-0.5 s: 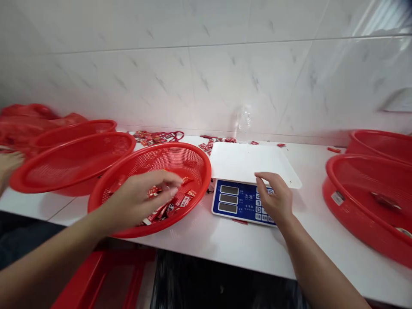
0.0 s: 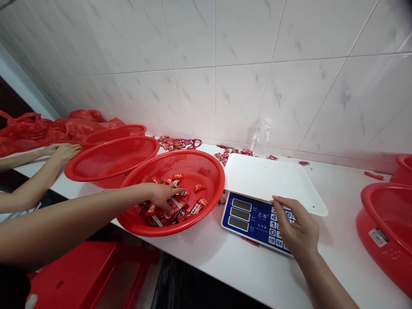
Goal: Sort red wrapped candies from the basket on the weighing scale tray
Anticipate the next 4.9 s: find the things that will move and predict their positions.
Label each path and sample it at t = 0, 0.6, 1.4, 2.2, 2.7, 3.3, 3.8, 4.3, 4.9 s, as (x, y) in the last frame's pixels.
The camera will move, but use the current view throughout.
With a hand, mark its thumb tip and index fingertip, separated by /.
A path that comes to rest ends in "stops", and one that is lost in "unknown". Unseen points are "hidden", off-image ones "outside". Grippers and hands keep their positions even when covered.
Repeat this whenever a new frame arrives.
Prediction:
handful of red candy packets: hidden (188, 168) (258, 182) stops
large plain red packet: hidden hidden hidden (161, 192) (179, 189) (200, 184) stops
left hand: (170, 215)/(185, 190) (193, 174)/(193, 174) (235, 163)/(236, 155) (151, 201)/(169, 186) unknown

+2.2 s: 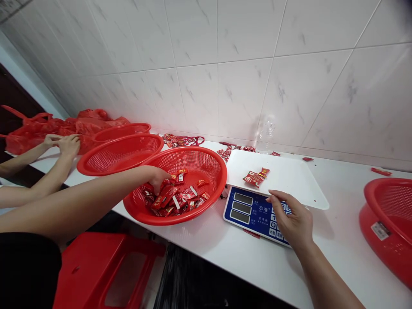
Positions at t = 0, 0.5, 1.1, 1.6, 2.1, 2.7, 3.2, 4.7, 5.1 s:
large plain red packet: (166, 185) (182, 182) (203, 178) (203, 178) (203, 178) (203, 178) (206, 173) (271, 177) (271, 177)
right hand: (272, 198)/(269, 193) (273, 198)/(269, 193) (272, 196)/(269, 191) (272, 196)/(268, 190) (273, 195)/(270, 189) (271, 198)/(268, 191) (271, 195)/(267, 189) (273, 196)/(270, 189) (273, 191)/(271, 183)

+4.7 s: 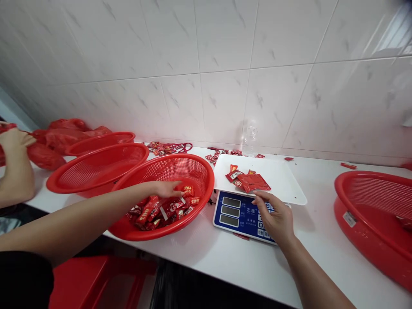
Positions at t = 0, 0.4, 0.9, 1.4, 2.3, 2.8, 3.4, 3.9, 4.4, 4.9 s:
handful of red candy packets: (246, 180) (246, 180) (231, 173) (229, 174) (227, 170) (247, 168) (370, 191) (390, 203) (390, 200) hidden
right hand: (257, 199)/(254, 193) (257, 194)/(255, 186) (227, 182)/(230, 164) (229, 180)/(228, 171) (228, 176)/(231, 170) (252, 171)/(252, 173) (365, 195)/(369, 193) (379, 205)/(392, 205) (382, 196)/(392, 195) (224, 214)/(219, 210)

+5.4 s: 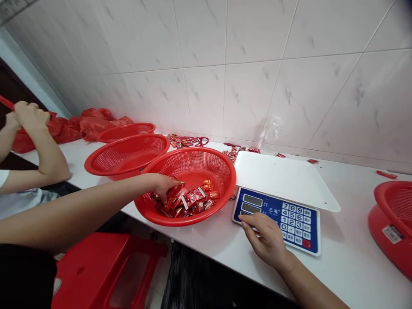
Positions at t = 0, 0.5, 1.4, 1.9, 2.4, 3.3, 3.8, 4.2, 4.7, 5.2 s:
few small red candies: hidden hidden hidden hidden (210, 192) (270, 170) stops
bunch of red and white candy packets: hidden hidden hidden hidden hidden hidden hidden hidden (194, 184) (224, 177)
right hand: (245, 224)/(239, 220) (247, 224)/(242, 220) (234, 239)/(228, 234) (224, 252)/(219, 246) (225, 250)/(220, 244) (226, 245)/(220, 238) (227, 248)/(221, 242) (227, 245)/(221, 240) stops

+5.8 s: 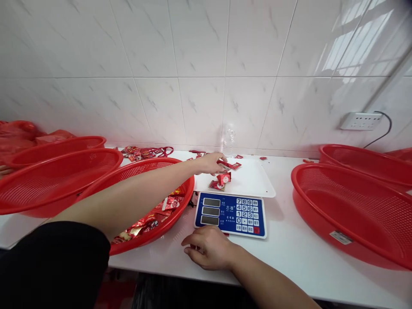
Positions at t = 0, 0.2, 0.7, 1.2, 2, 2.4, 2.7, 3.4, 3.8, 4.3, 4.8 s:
bunch of red and white candy packets: (225, 173) (240, 180) (244, 178) (240, 177) (240, 177) (240, 177) (240, 177) (225, 172) (232, 170) (327, 178) hidden
left hand: (225, 172)/(227, 164) (235, 173)/(232, 162) (247, 179)/(249, 178) (219, 187)/(225, 169) (215, 171)/(218, 167) (208, 182)/(213, 174) (185, 243)/(199, 234) (215, 232)/(219, 231) (215, 227)/(218, 229) (215, 232)/(219, 236) (214, 233)/(217, 236)
right hand: (187, 253)/(183, 247) (187, 252)/(183, 246) (190, 246)/(183, 240) (189, 248)/(183, 243) (190, 245)/(184, 240) (191, 242)/(187, 239) (201, 217)/(196, 215) (222, 176)/(225, 166) (230, 167)/(234, 167) (317, 172)/(322, 175) (218, 178)/(223, 163)

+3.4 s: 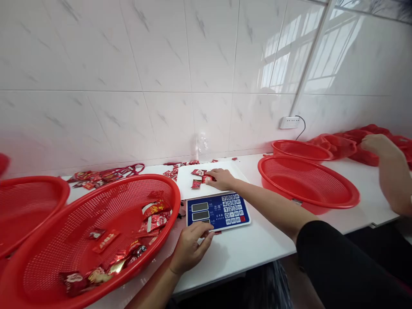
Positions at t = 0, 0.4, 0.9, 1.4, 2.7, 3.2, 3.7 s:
few small red candies: (198, 178) (198, 178) (198, 178) (197, 179) (269, 169) hidden hidden
bunch of red and white candy packets: (209, 178) (214, 174) (282, 165) hidden hidden hidden hidden
red plastic basket of candies: (90, 245) (90, 245) (90, 245) (90, 245) (90, 245) (90, 245) (98, 236)
left hand: (211, 233)/(214, 232) (210, 229)/(213, 230) (212, 233)/(215, 236) (210, 235)/(213, 237) (207, 281)/(212, 279) (146, 280)/(159, 238) (123, 261)/(138, 236)
right hand: (205, 182)/(206, 173) (211, 172)/(214, 172) (275, 163)/(279, 164) (202, 185)/(204, 171) (263, 169)/(273, 171) (227, 201)/(225, 196) (171, 231)/(170, 225)

